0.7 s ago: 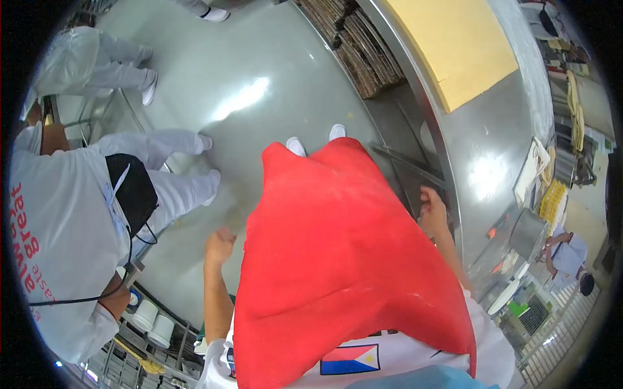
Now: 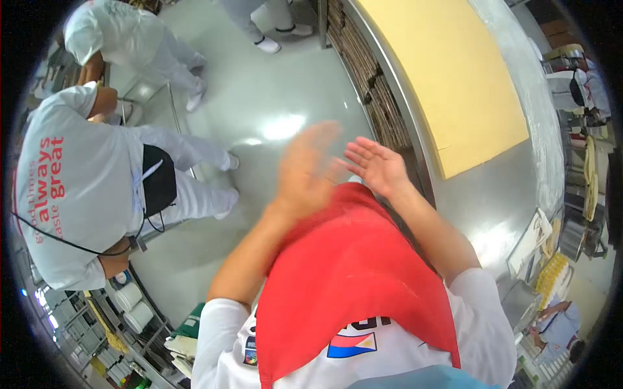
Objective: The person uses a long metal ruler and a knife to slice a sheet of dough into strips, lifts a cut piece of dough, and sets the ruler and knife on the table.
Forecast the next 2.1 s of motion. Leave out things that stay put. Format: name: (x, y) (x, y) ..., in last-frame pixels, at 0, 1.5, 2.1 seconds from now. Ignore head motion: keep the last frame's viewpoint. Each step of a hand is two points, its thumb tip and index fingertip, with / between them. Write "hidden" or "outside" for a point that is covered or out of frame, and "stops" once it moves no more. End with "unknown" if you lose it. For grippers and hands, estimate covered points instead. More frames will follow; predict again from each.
left hand: (342, 160)/(342, 131) (351, 130)/(347, 126) (305, 140)/(303, 118)
right hand: (375, 139)/(353, 136) (466, 291)/(473, 291) (424, 253)/(416, 238)

